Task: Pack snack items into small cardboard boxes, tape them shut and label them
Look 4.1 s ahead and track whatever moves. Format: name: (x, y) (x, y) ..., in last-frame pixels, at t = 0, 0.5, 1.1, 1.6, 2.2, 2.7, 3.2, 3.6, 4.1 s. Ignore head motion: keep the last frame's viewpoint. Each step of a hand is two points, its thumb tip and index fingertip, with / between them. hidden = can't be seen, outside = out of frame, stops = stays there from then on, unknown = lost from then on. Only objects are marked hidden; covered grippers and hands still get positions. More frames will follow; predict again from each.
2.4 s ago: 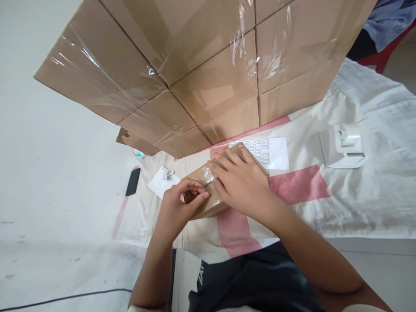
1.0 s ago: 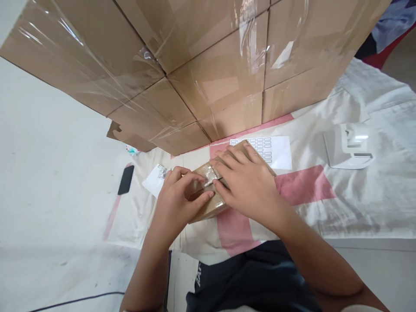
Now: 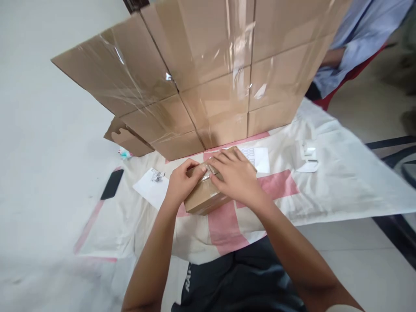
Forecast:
sheet of label stickers: (257, 159) (257, 159) (257, 159) (257, 159) (252, 158) (260, 149) (285, 137) (285, 172) (285, 217)
left hand: (203, 168)/(200, 170) (206, 176)/(203, 171) (173, 190)/(171, 186) (240, 254)/(239, 236) (247, 258)/(244, 247) (245, 257)/(241, 246) unknown
right hand: (211, 173)/(206, 163) (214, 175)/(210, 165) (238, 194)/(235, 173) (267, 175)/(266, 167) (252, 179)/(252, 148) (263, 158)/(262, 148) (308, 158)/(352, 115) (313, 159)/(320, 141) (288, 204)/(286, 174)

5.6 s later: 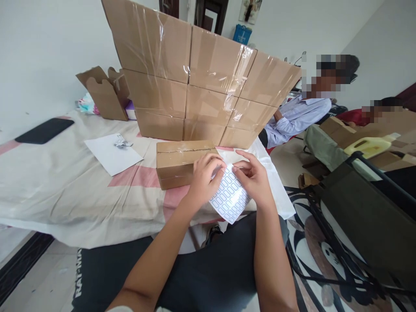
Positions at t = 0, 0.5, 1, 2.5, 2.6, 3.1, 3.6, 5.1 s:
small taped cardboard box: (183, 163) (183, 163) (183, 163) (183, 163) (183, 163) (183, 163) (180, 162) (174, 162)
sheet of label stickers: (230, 191) (231, 194) (231, 195) (226, 167) (228, 164) stops
small white label sticker: hidden hidden (224, 168) (213, 168) (214, 171) (216, 168) (234, 165) (194, 186)
left hand: (224, 167)/(226, 170) (223, 169)/(225, 171) (222, 170)/(225, 172) (208, 165)/(210, 150) (208, 167)/(212, 152) (211, 168)/(213, 155) (204, 163)/(204, 149) (178, 153)/(182, 156)
right hand: (232, 169)/(235, 153) (233, 169)/(237, 149) (234, 169)/(239, 148) (233, 157)/(232, 155) (221, 165)/(217, 168) (218, 169)/(214, 171) (231, 165)/(231, 168) (196, 187)/(193, 187)

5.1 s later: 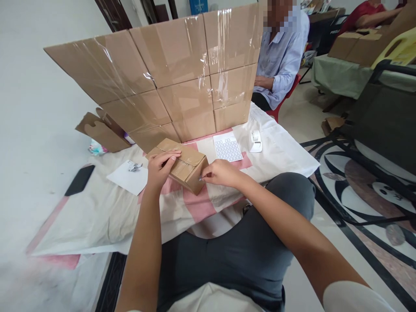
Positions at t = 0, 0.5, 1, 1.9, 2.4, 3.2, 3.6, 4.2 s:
right hand: (204, 178)/(203, 180) (202, 178)/(204, 178) (202, 177)/(204, 178) (201, 177)/(204, 177) (198, 177)/(211, 170) (204, 159)/(212, 168) unknown

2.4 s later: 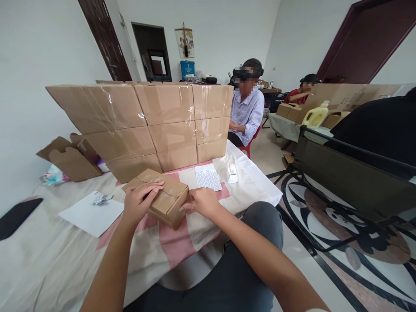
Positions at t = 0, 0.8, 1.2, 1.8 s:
right hand: (178, 209)/(192, 201) (187, 190)/(194, 199) unknown

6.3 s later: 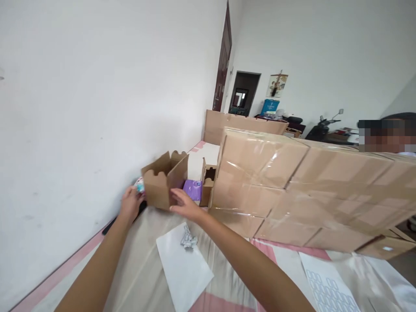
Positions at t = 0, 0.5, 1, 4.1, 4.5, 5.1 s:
small cardboard box with notched flaps: (165, 180) (207, 253) outside outside hidden hidden

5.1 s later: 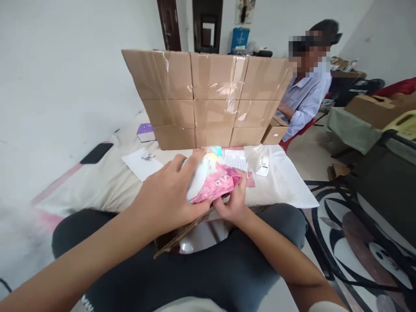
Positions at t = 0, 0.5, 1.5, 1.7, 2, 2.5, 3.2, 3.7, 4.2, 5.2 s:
small cardboard box with notched flaps: (190, 221) (187, 213) (186, 200) (190, 183) (193, 177) (196, 177) (194, 178) (192, 177) (191, 176) (179, 173)
pink and teal soft packet: (209, 176) (186, 176) (197, 185) (202, 177) (204, 175) (207, 179) (208, 180) (209, 181) (192, 179) hidden
left hand: (204, 195)/(203, 148) (188, 187)/(188, 157) (207, 198)/(207, 171) (205, 190)/(216, 167) (203, 185)/(220, 167) (206, 185)/(215, 177) unknown
right hand: (214, 193)/(219, 179) (221, 185)/(219, 178) (220, 182)/(228, 198) (219, 181)/(228, 196) (214, 182)/(223, 195) (215, 184)/(225, 194) (214, 185)/(225, 194) (220, 182)/(223, 183) (230, 171)/(218, 170) (203, 169)/(204, 158)

